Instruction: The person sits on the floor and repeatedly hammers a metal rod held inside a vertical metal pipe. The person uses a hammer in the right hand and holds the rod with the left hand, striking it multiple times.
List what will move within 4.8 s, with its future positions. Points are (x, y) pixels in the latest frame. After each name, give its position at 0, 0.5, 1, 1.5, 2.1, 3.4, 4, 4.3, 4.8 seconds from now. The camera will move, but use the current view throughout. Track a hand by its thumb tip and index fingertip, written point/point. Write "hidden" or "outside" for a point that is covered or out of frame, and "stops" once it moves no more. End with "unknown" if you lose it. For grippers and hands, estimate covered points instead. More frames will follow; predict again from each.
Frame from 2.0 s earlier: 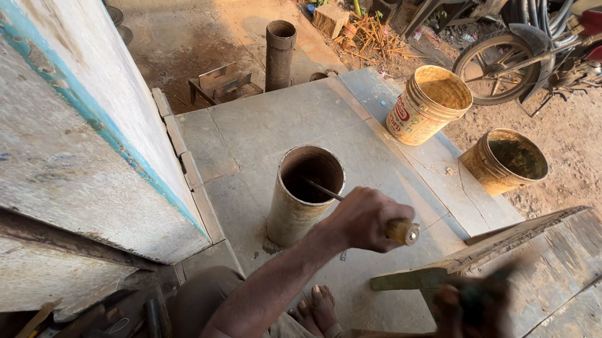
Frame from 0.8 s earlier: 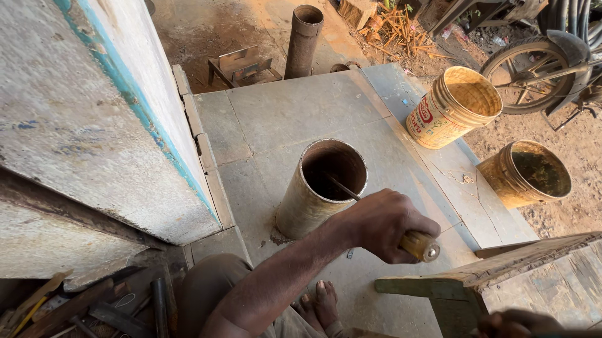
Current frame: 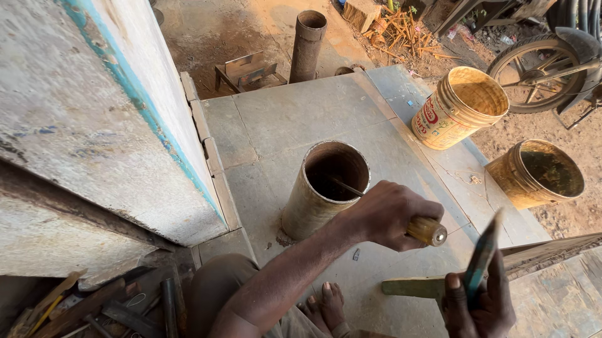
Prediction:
yellow-handled long screwdriver: (388, 207) (428, 216) (428, 216) (428, 216) (401, 212) (385, 197) stops
blue flat steel striking bar: (480, 258) (464, 271) (530, 292) (525, 292) (535, 319) (460, 288) outside (506, 296) (562, 331)
left hand: (431, 241)/(431, 224) (347, 161)/(358, 140) (334, 148)/(334, 141) (342, 140)/(343, 128) (438, 256)/(417, 245) (420, 213)/(401, 218) stops
right hand: (451, 277)/(487, 249) (425, 285)/(441, 252) (501, 306)/(491, 273) (501, 301)/(492, 279) (527, 316)/(513, 277) (459, 296)/(458, 267) (496, 315)/(488, 274) (487, 301)/(485, 268) (514, 331)/(475, 310)

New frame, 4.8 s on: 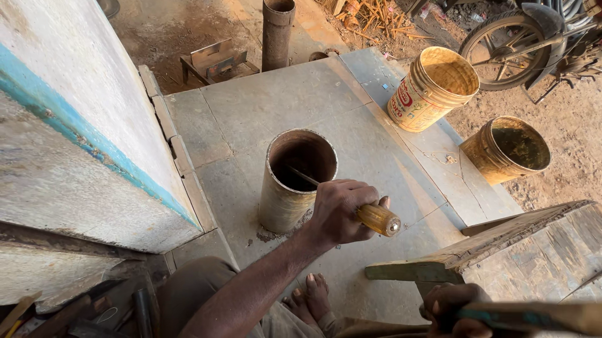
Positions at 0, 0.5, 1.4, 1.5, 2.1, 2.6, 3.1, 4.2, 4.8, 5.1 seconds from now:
blue flat steel striking bar: (527, 317) (438, 309) (413, 245) (469, 269) (443, 277) (430, 250) (480, 284) (413, 252) (435, 290) (469, 267)
right hand: (482, 320)/(445, 300) (419, 296)/(423, 266) (430, 275)/(426, 257) (463, 280)/(452, 257) (435, 280)/(424, 262) (432, 274)/(419, 267) (450, 276)/(432, 262) (419, 270)/(411, 260) (466, 282)/(442, 260) (448, 266)/(432, 253)

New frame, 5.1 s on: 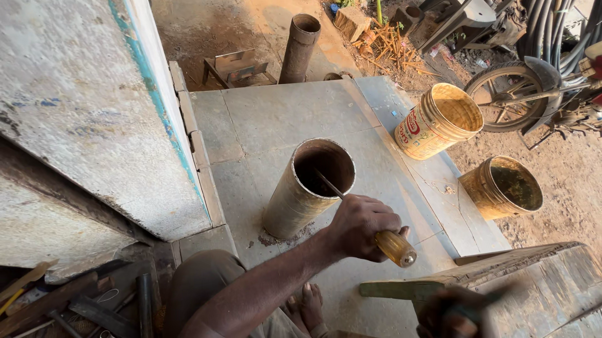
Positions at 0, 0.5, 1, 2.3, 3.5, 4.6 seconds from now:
yellow-handled long screwdriver: (364, 218) (367, 218) (378, 225) (386, 226) (383, 227) (390, 175)
blue flat steel striking bar: (475, 305) (433, 327) (437, 324) hidden hidden outside
left hand: (405, 232)/(388, 234) (406, 231)/(388, 233) (419, 242)/(402, 241) (425, 248)/(411, 246) (424, 250)/(412, 248) (327, 161)/(328, 145)
right hand: (455, 301)/(438, 286) (472, 318)/(449, 293) (454, 310)/(435, 291) (455, 316)/(436, 295) (460, 319)/(437, 296) outside/(456, 322)

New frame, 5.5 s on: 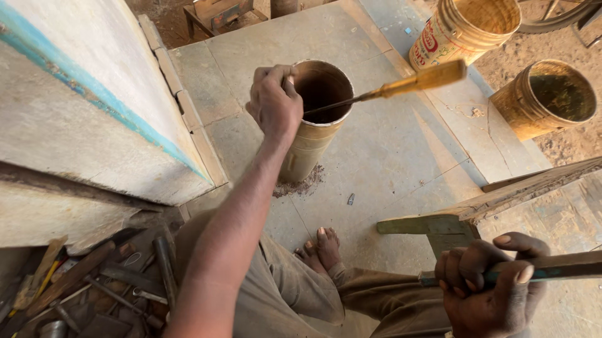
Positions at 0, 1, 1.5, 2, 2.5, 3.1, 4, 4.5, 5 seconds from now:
yellow-handled long screwdriver: (386, 90) (386, 90) (354, 145) (348, 137) (353, 151) (355, 167) (343, 247) outside outside
blue flat steel striking bar: (527, 271) (514, 240) (503, 226) (545, 251) (454, 197) (500, 273) (410, 266) hidden hidden
wide pale metal pipe: (312, 122) (288, 125) stops
left hand: (285, 84)/(283, 70) (395, 137)/(395, 78) (403, 172)/(418, 153) (392, 153)/(405, 137) (416, 183)/(418, 165) (434, 207)/(430, 195) (423, 273)/(414, 253) (304, 306)/(290, 282) outside
right hand: (527, 271)/(496, 245) (493, 246)/(465, 227) (481, 234)/(481, 217) (480, 224)/(499, 197) (445, 217)/(443, 191) (492, 276)/(480, 244) (395, 284)/(380, 268) (300, 280)/(290, 278) (283, 329)/(273, 330)

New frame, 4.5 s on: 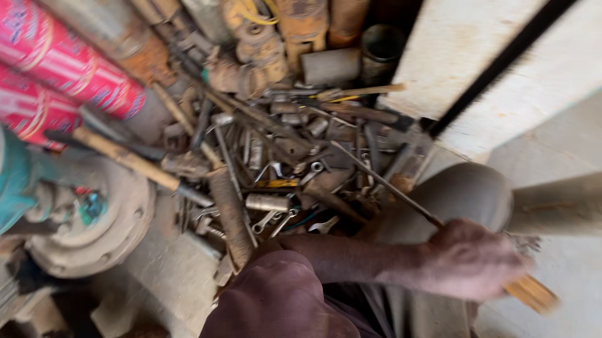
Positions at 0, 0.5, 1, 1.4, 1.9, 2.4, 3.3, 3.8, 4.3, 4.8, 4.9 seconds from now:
yellow-handled long screwdriver: (442, 227) (349, 236) (322, 223) (294, 209) (294, 209) hidden hidden hidden hidden hidden hidden
brown-handled long screwdriver: hidden hidden (224, 283) (224, 283) (263, 243) outside outside outside outside outside outside
left hand: (504, 284)/(512, 257) (415, 310)/(423, 239) (407, 252)/(416, 218) (264, 177)/(263, 172) (259, 257)/(258, 263) (570, 253)/(558, 228) outside outside outside outside outside
right hand: (478, 269)/(464, 259) (425, 279)/(412, 271) (445, 314)/(428, 305) (474, 317)/(455, 309) outside outside outside unknown

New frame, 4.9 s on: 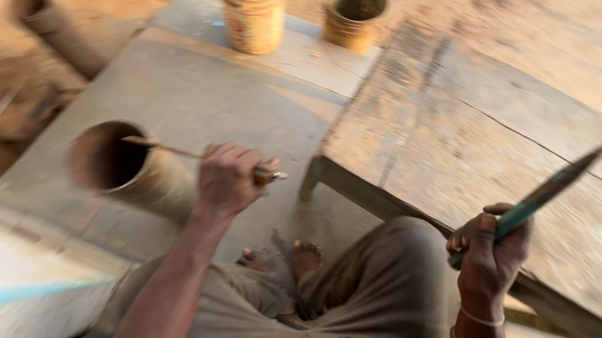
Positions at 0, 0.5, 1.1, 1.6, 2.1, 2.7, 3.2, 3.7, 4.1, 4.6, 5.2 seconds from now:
blue flat steel striking bar: (522, 211) (532, 276) (548, 244) (409, 206) (264, 167) (261, 180) (256, 181) (263, 178) (251, 172) (248, 157) (249, 162)
brown-handled long screwdriver: (205, 159) (319, 165) (319, 180) (205, 158) (129, 139) (148, 135) (148, 131) (159, 128) (160, 126) (151, 127) (150, 130)
worn wooden bench with green legs: (470, 155) (528, 159) (443, 142) (288, 149) stops
left hand: (272, 163)/(255, 169) (354, 175)/(365, 159) (369, 188)/(374, 183) (273, 179)/(256, 170) (212, 145)/(197, 140) (226, 144)/(213, 131) (225, 145)/(213, 129) (226, 133)/(217, 126) (229, 134)/(222, 127) (224, 129)/(217, 127) (221, 134)/(214, 132)
right hand: (487, 215)/(489, 216) (525, 263)/(571, 267) (533, 239)/(533, 239) (459, 178)/(448, 202) (257, 180)/(255, 165) (257, 190)/(254, 175) (251, 193)/(251, 180) (257, 188)/(259, 172) (244, 184)/(248, 166) (242, 169)/(246, 149) (241, 174)/(239, 161)

